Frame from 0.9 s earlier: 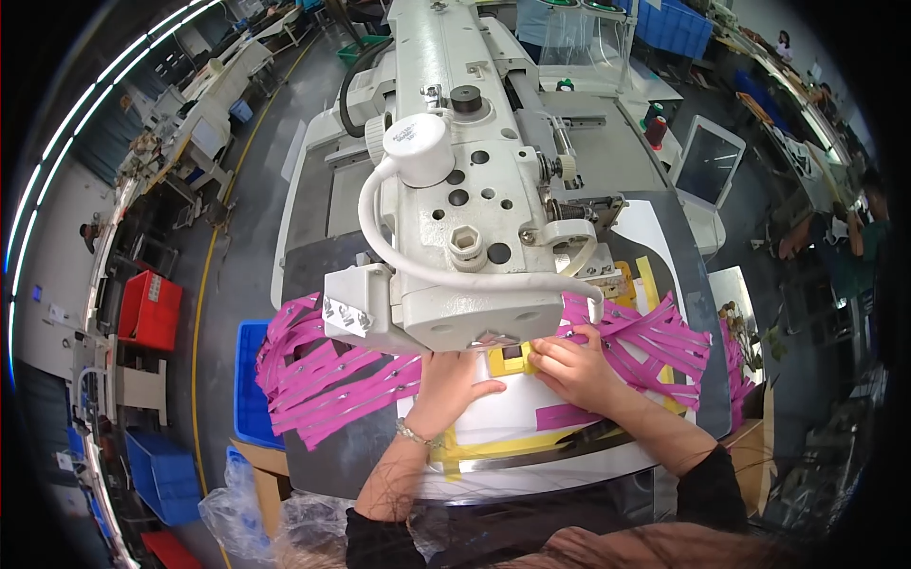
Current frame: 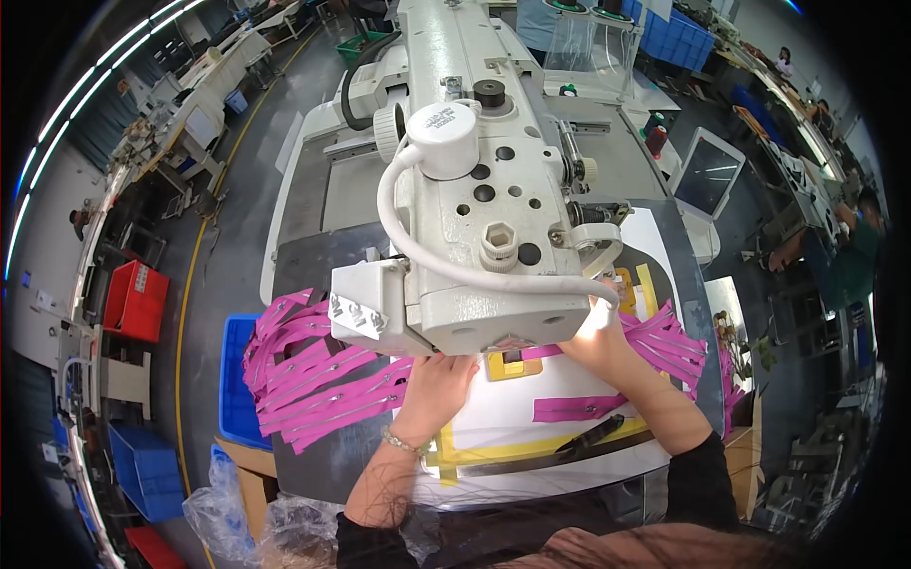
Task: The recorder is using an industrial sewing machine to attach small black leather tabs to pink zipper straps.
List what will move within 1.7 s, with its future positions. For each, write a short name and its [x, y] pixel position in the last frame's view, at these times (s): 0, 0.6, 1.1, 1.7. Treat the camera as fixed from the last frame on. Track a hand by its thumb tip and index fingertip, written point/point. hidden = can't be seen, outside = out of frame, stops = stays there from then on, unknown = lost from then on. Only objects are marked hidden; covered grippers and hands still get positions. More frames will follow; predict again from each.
small black leather tab: [512, 356] [512, 356] [524, 370] [566, 357]
pink zipper strap: [552, 350] [550, 354] [569, 362] [599, 345]
pink zipper strap: [352, 413] [352, 413] [360, 411] [381, 415]
left hand: [473, 369]/[466, 364] [477, 363]/[475, 359] [486, 369]/[486, 365] [522, 376]/[523, 355]
right hand: [551, 326]/[554, 299] [546, 356]/[531, 345] [547, 376]/[529, 370] [589, 372]/[579, 368]

